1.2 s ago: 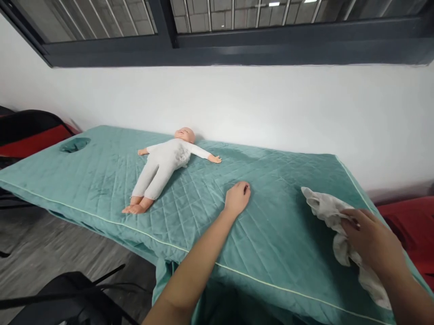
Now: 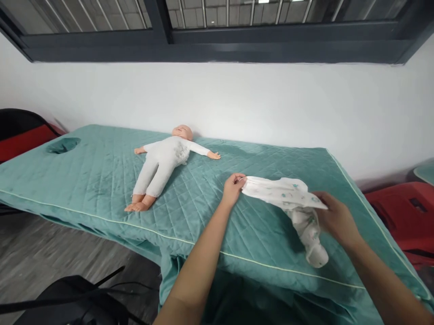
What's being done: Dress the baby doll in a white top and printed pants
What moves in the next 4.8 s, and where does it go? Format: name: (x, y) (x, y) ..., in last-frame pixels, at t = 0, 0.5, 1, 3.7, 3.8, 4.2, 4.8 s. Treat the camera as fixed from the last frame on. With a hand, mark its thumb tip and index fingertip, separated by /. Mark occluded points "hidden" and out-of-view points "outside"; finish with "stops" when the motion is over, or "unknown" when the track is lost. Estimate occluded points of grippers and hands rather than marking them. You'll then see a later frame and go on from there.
white baby wrap top: (281, 193) (248, 179) (250, 186) (278, 199) (271, 196) (247, 190) (244, 209)
printed baby pants: (311, 237) (255, 228) (254, 227) (354, 218) stops
left hand: (246, 178)/(244, 177) (235, 177)/(237, 171) (237, 176)/(234, 169) (256, 178)/(258, 172) (252, 177)/(257, 171) (218, 181)/(223, 175) (219, 181)/(230, 182)
right hand: (313, 203)/(304, 197) (261, 157)/(256, 155) (241, 232)/(241, 211) (270, 183)/(266, 176) (266, 183)/(261, 180) (273, 178)/(267, 179) (252, 197)/(246, 194)

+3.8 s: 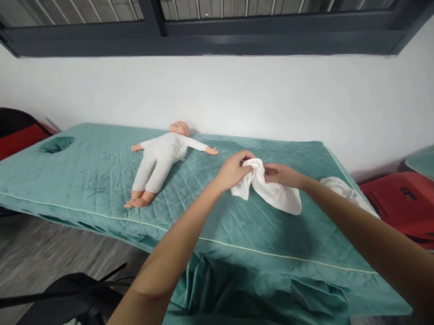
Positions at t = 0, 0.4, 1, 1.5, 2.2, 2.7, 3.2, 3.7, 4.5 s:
white baby wrap top: (269, 188) (245, 182) (243, 200) (256, 168) (257, 201) (255, 197) (253, 178) stops
left hand: (250, 170)/(254, 164) (217, 174)/(222, 167) (218, 172)/(229, 173) (199, 171)/(205, 162) (231, 184)/(234, 181) (242, 178)/(236, 168) (243, 163)/(237, 155) (243, 160)/(238, 154) (245, 170)/(237, 163)
right hand: (263, 176)/(258, 173) (270, 170)/(264, 171) (250, 189)/(244, 187) (308, 158)/(289, 146) (265, 183)/(262, 173) (260, 181)/(268, 170) (259, 165)/(267, 156) (258, 164)/(266, 155) (255, 175)/(260, 165)

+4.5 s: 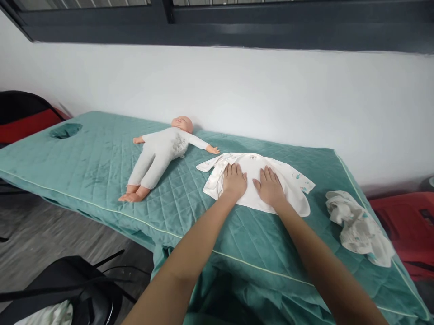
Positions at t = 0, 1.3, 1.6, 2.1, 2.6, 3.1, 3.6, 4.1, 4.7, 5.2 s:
white baby wrap top: (252, 183) (256, 181) (255, 181) (260, 181) (263, 185) (254, 184) (257, 184) (258, 184) (256, 183) (254, 183)
left hand: (245, 174)/(237, 165) (200, 163)/(201, 163) (196, 159)/(196, 160) (218, 181)/(213, 172) (236, 196)/(236, 195) (209, 183)/(210, 182) (204, 175)/(203, 171) (202, 160)/(201, 156) (194, 160)/(195, 157) (194, 159)/(195, 158)
right hand: (256, 180)/(262, 170) (230, 159)/(238, 155) (229, 160)/(233, 156) (242, 156)/(242, 153) (248, 164)/(249, 154) (244, 155)/(245, 156) (233, 163)/(232, 162) (225, 169)/(225, 161) (222, 182)/(229, 167) (299, 178)/(308, 178)

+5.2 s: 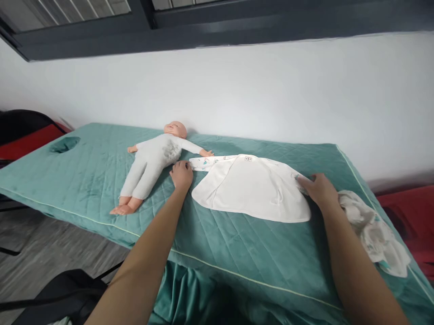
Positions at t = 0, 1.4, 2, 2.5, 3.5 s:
right hand: (298, 179)/(308, 177) (311, 173)/(315, 173) (319, 172)/(322, 171) (302, 175)/(304, 166) (226, 180)/(224, 170)

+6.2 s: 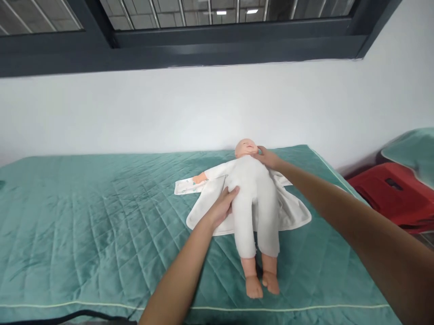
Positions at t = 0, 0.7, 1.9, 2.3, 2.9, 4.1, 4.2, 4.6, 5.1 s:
white baby wrap top: (216, 202) (216, 202) (216, 202) (216, 202) (216, 202) (216, 202) (216, 202) (216, 202) (222, 215)
left hand: (239, 187)/(242, 185) (238, 193)/(235, 181) (245, 176)/(237, 165) (244, 175)/(240, 168) (243, 179)/(240, 172) (231, 180)/(234, 177) (230, 180)/(234, 178) (220, 182)/(224, 179) (215, 187)/(216, 185)
right hand: (251, 154)/(255, 150) (263, 165)/(258, 162) (271, 171)/(265, 170) (267, 171)/(259, 168) (270, 176)/(266, 174) (267, 178)/(266, 173) (266, 178)/(265, 173) (280, 181)/(281, 175) (216, 176)/(214, 173)

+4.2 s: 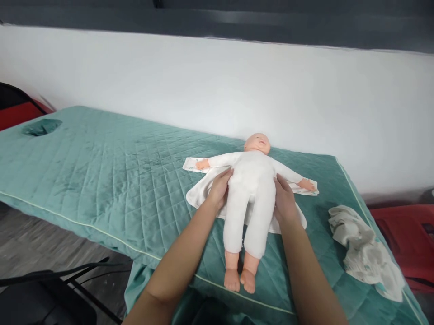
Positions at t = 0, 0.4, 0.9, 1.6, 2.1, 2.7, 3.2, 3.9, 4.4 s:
baby doll with white cloth body: (252, 178) (252, 178) (256, 181) (270, 190) (274, 193) (273, 192) (267, 190) (265, 187) (251, 183)
white baby wrap top: (207, 190) (207, 190) (222, 200) (231, 196) (231, 195) (232, 199) (231, 197) (225, 195) (219, 188)
left hand: (235, 169)/(241, 169) (226, 169)/(230, 167) (220, 172)/(222, 171) (210, 166)/(213, 167) (205, 166)/(208, 164) (223, 171)/(226, 172) (216, 167)/(218, 170) (227, 175)/(224, 178) (237, 170)/(234, 174)
right hand: (273, 177)/(274, 173) (286, 185)/(290, 179) (224, 162)/(223, 159) (237, 167)/(240, 157) (237, 169)/(243, 165) (235, 171)/(243, 166) (247, 166)/(247, 158) (293, 181)/(290, 176) (273, 189)/(272, 173)

